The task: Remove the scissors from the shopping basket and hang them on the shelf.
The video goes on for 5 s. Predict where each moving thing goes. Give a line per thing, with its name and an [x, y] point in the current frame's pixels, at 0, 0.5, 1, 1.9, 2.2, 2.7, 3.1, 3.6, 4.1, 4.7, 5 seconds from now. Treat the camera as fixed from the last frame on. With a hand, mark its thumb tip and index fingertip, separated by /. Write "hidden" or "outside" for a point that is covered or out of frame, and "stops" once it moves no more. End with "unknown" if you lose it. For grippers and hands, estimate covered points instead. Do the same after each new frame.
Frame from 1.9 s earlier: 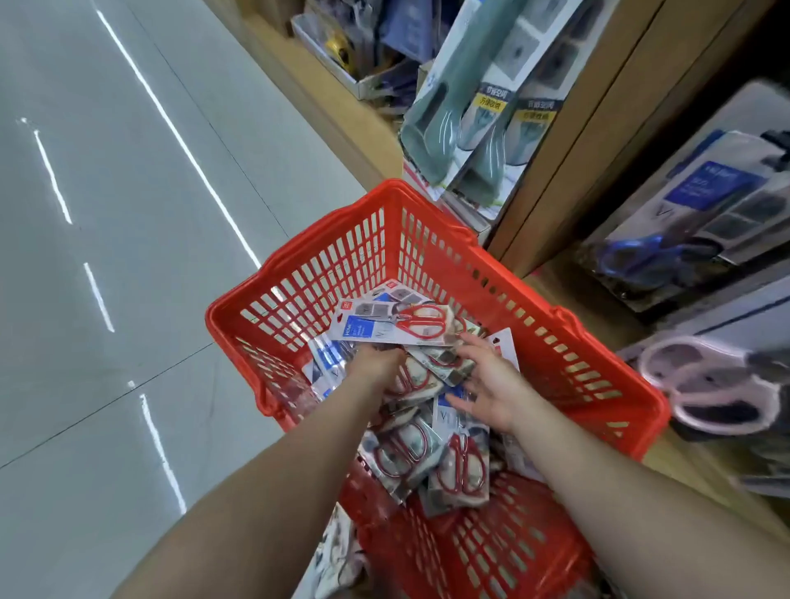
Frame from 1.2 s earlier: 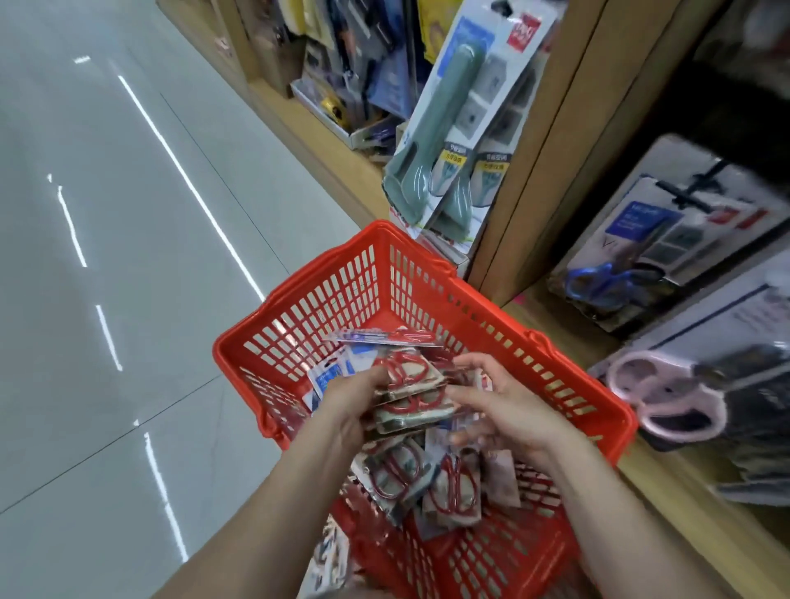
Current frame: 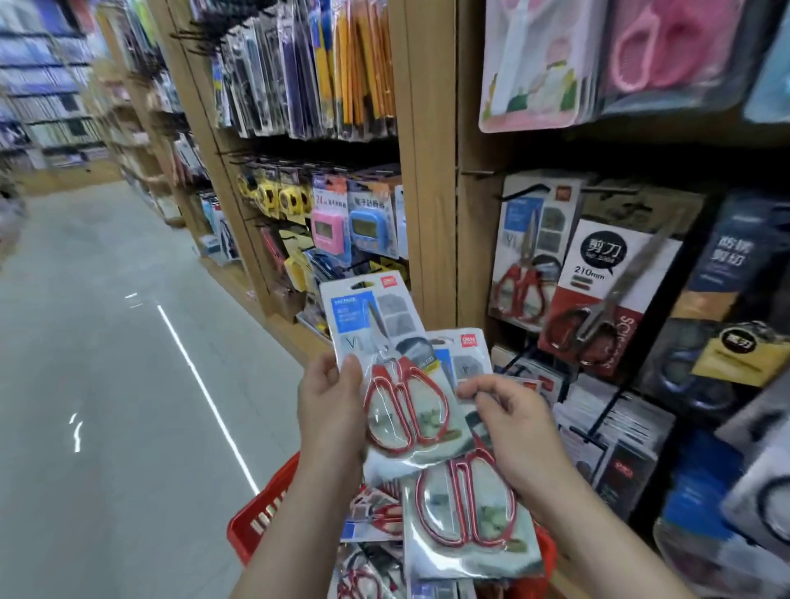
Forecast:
packaged red-handled scissors: [389, 377] [394, 376] [391, 350] [554, 247] [550, 251] [590, 217] [590, 217] [590, 217] [590, 217] hidden hidden
packaged red-handled scissors: [467, 475] [487, 444] [526, 387] [642, 315] [647, 330] [688, 308] [642, 320] [511, 286] [508, 267] [537, 255] [580, 207]
packaged red-handled scissors: hidden [501, 341] [455, 345] hidden hidden [559, 291] [578, 478] [567, 379] [569, 369] [587, 365] [575, 362]
left hand: [355, 354]/[362, 349] [346, 358]/[353, 349] [336, 355]/[342, 338] [452, 269]/[456, 224] [469, 256]/[471, 213] [490, 296]/[499, 261] [573, 354]/[548, 321] [466, 310]/[442, 265] [463, 295]/[462, 255] [497, 290]/[491, 234] [552, 338]/[531, 299]
right hand: [476, 394]/[450, 393] [455, 419]/[458, 372] [501, 370]/[518, 321] [559, 355]/[553, 352] [576, 349]/[562, 348] [636, 334]/[644, 324] [604, 338]/[639, 308] [602, 331]/[608, 297] [607, 329]/[609, 304] [634, 321]/[660, 288] [637, 319]/[652, 292]

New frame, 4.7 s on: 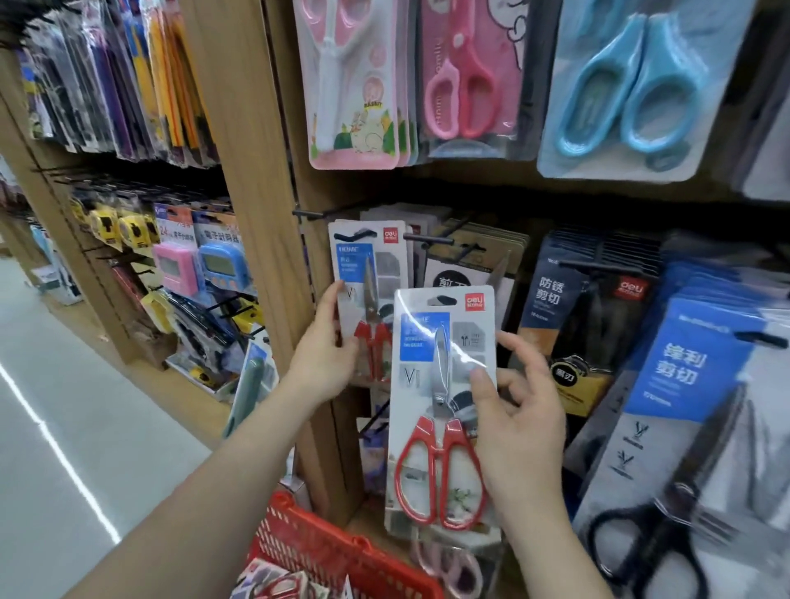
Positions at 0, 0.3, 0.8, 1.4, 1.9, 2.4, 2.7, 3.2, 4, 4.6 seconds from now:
packaged red-handled scissors: [369, 306] [365, 271] [365, 271] hidden hidden hidden hidden hidden hidden hidden
packaged red-handled scissors: [442, 411] [432, 408] [345, 357] [360, 337] [387, 301] [389, 283] stops
packaged red-handled scissors: hidden hidden hidden hidden hidden hidden hidden hidden [179, 558] [238, 484]
left hand: [356, 334]/[346, 274] [398, 392]/[381, 347] [333, 388]/[326, 340] [380, 401]/[343, 342] [385, 345]/[366, 291] [252, 531]/[274, 518] outside outside [266, 586]/[285, 518] [216, 466]/[158, 435]
right hand: [474, 366]/[491, 333] [479, 363]/[485, 337] [380, 400]/[384, 348] [393, 392]/[386, 342] [422, 397]/[421, 349] [346, 490]/[327, 478] outside/[316, 581] outside [237, 566]/[232, 561] [242, 597]/[267, 494]

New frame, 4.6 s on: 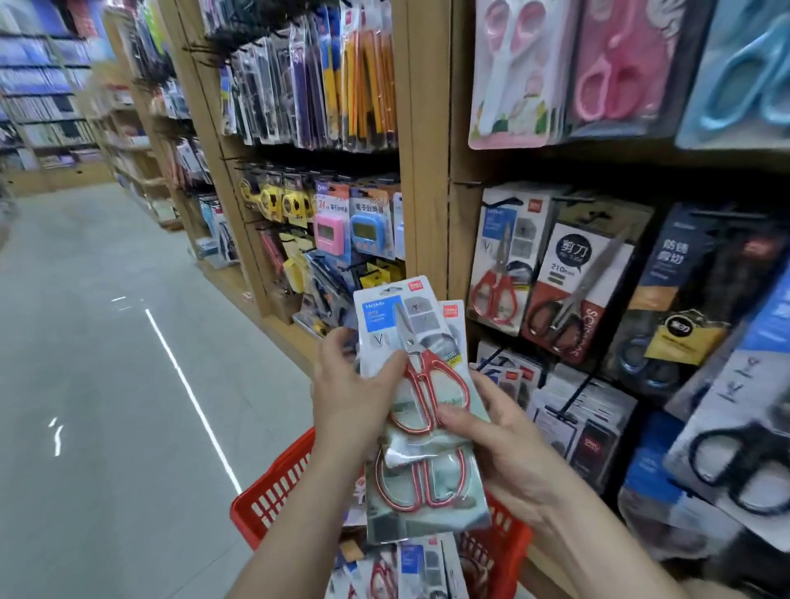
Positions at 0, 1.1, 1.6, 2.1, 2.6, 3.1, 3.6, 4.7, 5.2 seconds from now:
packaged red-handled scissors: [416, 364] [330, 338] [450, 369] [495, 363] [506, 328] [499, 264] [497, 265] [551, 206] [551, 206]
packaged red-handled scissors: [426, 482] [476, 379] [521, 380] [555, 388] [572, 353] [574, 349] [591, 340] [514, 337] [480, 277]
packaged red-handled scissors: hidden [523, 346] [545, 319] [547, 326] [584, 299] [594, 300] [613, 297] [576, 330] [566, 340]
left hand: [401, 352]/[359, 330] [290, 349]/[297, 343] [400, 377]/[416, 335] [465, 355]/[443, 321] [491, 332]/[448, 291] [481, 275]/[451, 223] [496, 271]/[458, 221] [484, 291]/[476, 274] [461, 235]/[470, 208]
right hand: [431, 420]/[431, 377] [485, 405]/[498, 377] [527, 404]/[508, 376] [510, 421]/[523, 389] [549, 366]/[572, 319] [547, 374]/[594, 308] [568, 362]/[604, 308] [573, 349]/[574, 320] [570, 349]/[584, 316]

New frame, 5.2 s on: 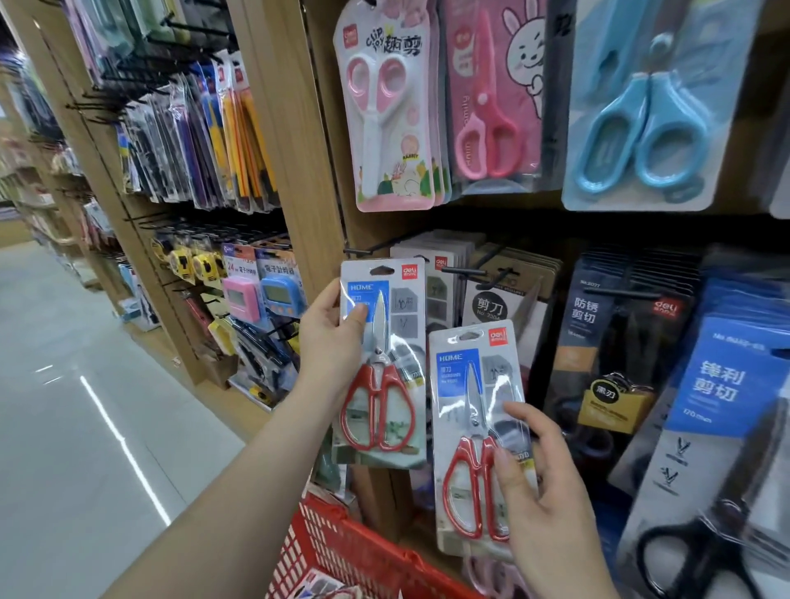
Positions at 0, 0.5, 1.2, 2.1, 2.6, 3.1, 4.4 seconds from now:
packaged red-handled scissors: [380, 362] [412, 336] [437, 319] [437, 319] [437, 319] hidden hidden
packaged red-handled scissors: [481, 435] [493, 425] [401, 368] [372, 338] [373, 346] [376, 341] [376, 341]
left hand: [364, 305]/[367, 276] [397, 293]/[389, 262] [367, 391]/[376, 373] [352, 359]/[368, 348] [362, 358]/[361, 329] [365, 386]/[381, 351] outside
right hand: [488, 444]/[494, 410] [498, 444]/[498, 409] [501, 433]/[485, 412] [396, 444]/[397, 390] [392, 446]/[401, 395] [426, 446]/[420, 416] outside

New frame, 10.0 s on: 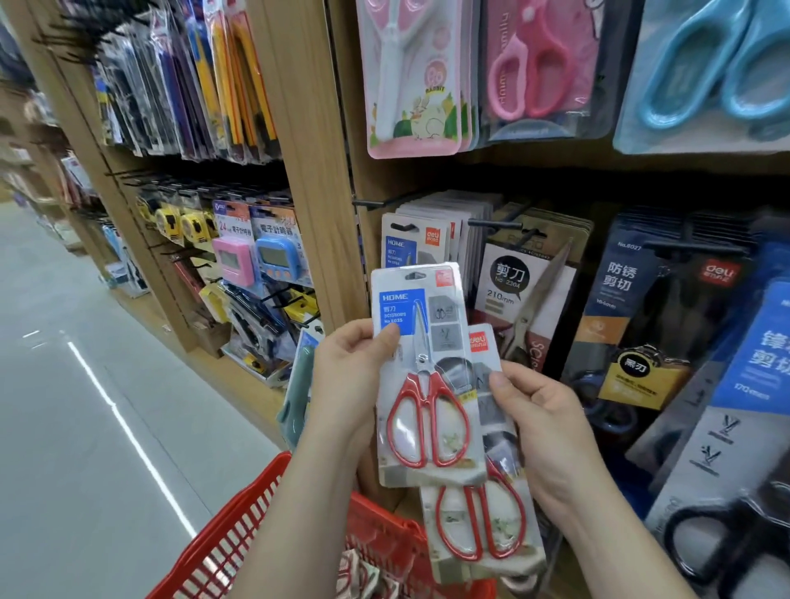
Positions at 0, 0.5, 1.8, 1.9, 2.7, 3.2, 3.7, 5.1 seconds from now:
packaged red-handled scissors: [426, 374] [392, 306] [381, 311] [384, 311] [431, 265] [424, 262] [446, 215] [446, 215]
packaged red-handled scissors: [488, 475] [492, 440] [484, 436] [484, 435] [478, 426] [466, 425] [420, 358] [403, 319]
left hand: [396, 329]/[401, 333] [363, 271]/[375, 267] [360, 256]/[359, 232] [363, 261]/[364, 224] [428, 302]/[394, 233] [424, 302]/[392, 247] [394, 328]/[399, 313] [385, 297]/[372, 229]
right hand: [489, 378]/[464, 370] [512, 366]/[491, 365] [513, 357]/[493, 352] [512, 358]/[492, 353] [508, 358]/[487, 359] [499, 359]/[479, 361] [456, 365]/[469, 323] [433, 384]/[416, 382]

